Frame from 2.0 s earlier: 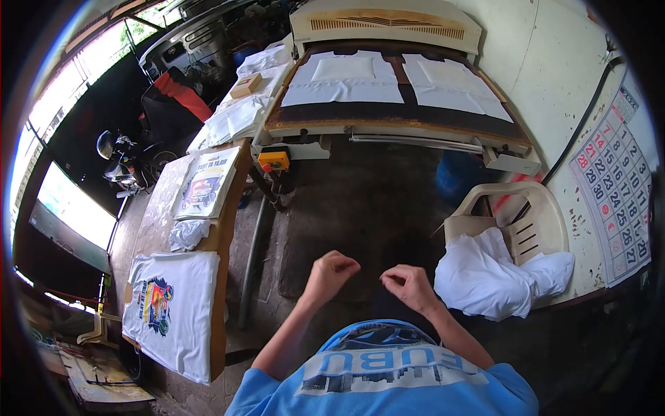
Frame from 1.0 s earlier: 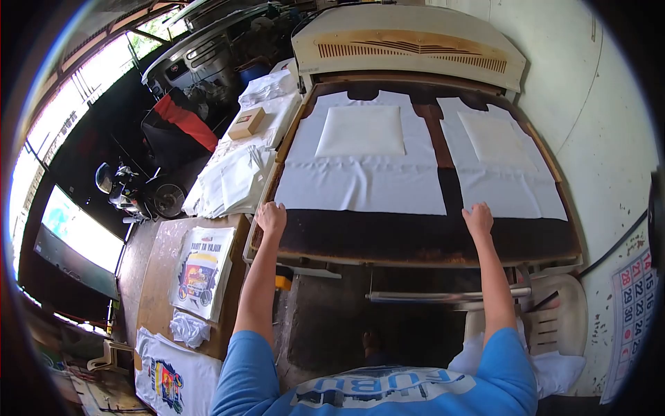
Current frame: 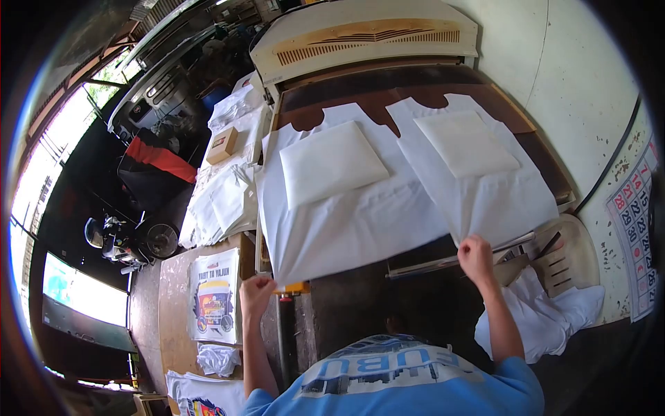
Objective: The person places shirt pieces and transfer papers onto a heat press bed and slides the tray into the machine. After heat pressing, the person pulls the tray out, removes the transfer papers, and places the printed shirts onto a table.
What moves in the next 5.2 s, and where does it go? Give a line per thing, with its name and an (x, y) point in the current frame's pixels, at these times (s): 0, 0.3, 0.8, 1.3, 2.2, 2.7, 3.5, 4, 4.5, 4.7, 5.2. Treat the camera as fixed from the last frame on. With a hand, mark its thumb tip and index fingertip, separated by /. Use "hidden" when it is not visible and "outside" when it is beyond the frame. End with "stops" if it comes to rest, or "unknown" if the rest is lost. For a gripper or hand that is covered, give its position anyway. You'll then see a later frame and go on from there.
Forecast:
white shirt piece with colorful print: (341, 198) (329, 224) (321, 191) stops
white shirt piece with colorful print: (474, 166) (467, 191) (467, 178) stops
white transfer paper sheet: (331, 163) (323, 191) (328, 191) (329, 189) (332, 246) (334, 249) (324, 252) (280, 263) (275, 255) (274, 258) (273, 267)
white transfer paper sheet: (465, 144) (458, 168) (463, 167) (463, 167) (463, 167) (464, 167) (433, 193) (317, 252) (332, 243) stops
left hand: (271, 284)/(269, 281) (273, 296)/(272, 296) (280, 230)/(282, 231) (288, 232)/(290, 238) (321, 314)/(323, 315) (318, 315)/(321, 315) (310, 315)/(313, 314) (312, 304)/(321, 311) (327, 297)/(330, 305) (331, 303)/(330, 305) (328, 303)/(334, 307)
right hand: (464, 247)/(466, 250) (437, 289)/(442, 291) (444, 212)/(449, 207) (453, 204)/(457, 200) (447, 211)/(452, 205) (454, 195)/(456, 193) (406, 213)/(407, 214) (331, 315)/(332, 313) outside (320, 341)/(326, 334) (365, 292)/(359, 305)

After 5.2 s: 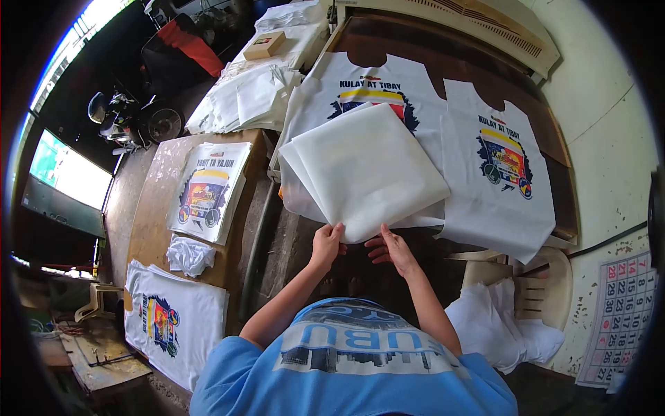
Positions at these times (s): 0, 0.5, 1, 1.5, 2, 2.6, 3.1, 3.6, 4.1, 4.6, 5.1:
white shirt piece with colorful print: (501, 168) (501, 168) (501, 168) (501, 168) (501, 168) (501, 168) (501, 168) (501, 168) (498, 178) (489, 182) (477, 81)
white transfer paper sheet: (296, 166) (343, 170) (219, 156) (225, 65) (240, 74) (247, 89) (247, 89) hidden hidden hidden hidden
white transfer paper sheet: (369, 168) (347, 167) (228, 150) (229, 63) (242, 73) (249, 90) stops
left hand: (342, 223)/(344, 230) (300, 211)/(310, 216) (194, 219)/(203, 221) (202, 248)/(188, 254) (199, 236)/(183, 252) (203, 242)/(184, 253) (197, 245)/(186, 253) (249, 232)/(255, 232) (443, 242)/(438, 233) (458, 240)/(455, 242) (330, 4)/outside
right hand: (386, 225)/(371, 237) (367, 190)/(358, 206) (201, 123)/(213, 127) (210, 43)/(212, 49) (248, 88)/(245, 92) (206, 116)/(209, 116) (156, 161)/(164, 163) (239, 225)/(239, 224) (511, 254)/(497, 262) (541, 263)/(537, 257) (607, 157)/(601, 149)

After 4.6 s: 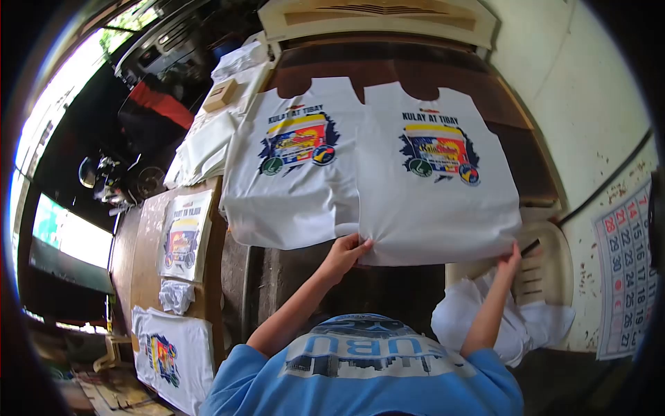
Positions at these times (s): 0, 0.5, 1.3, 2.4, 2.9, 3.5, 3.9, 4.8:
white shirt piece with colorful print: (296, 158) (296, 158) (302, 117) (297, 146) hidden hidden hidden hidden
white shirt piece with colorful print: (439, 172) (381, 75) (311, 173) (328, 227) (305, 352) (220, 404) outside (122, 381)
left hand: (370, 241)/(374, 243) (185, 82)/(189, 75) (242, 241)/(245, 241) (253, 304)/(255, 309) (229, 396)/(230, 393) outside unknown
right hand: (516, 241)/(511, 236) (521, 81)/(511, 76) (385, 212)/(381, 212) (416, 282)/(418, 281) (365, 292)/(363, 290) (169, 340)/(166, 334) (106, 350)/(103, 342) (110, 309)/(110, 307)

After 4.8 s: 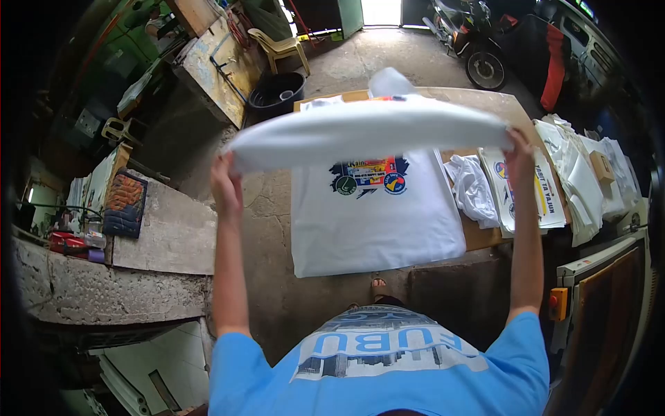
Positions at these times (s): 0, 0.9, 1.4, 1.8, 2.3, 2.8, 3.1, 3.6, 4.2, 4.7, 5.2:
white shirt piece with colorful print: (372, 133) (372, 184) (374, 177) (374, 176) (402, 197) stops
left hand: (225, 152)/(230, 147) (294, 240)/(296, 249) (316, 130)/(311, 133) (313, 116)/(309, 117) (353, 156)/(352, 144) (454, 368)/(459, 373) (439, 400)/(439, 404) outside outside outside outside
right hand: (512, 132)/(509, 127) (461, 250)/(459, 255) (450, 262)/(450, 266) (435, 283)/(437, 283) (417, 331)/(418, 329) outside outside outside outside outside outside

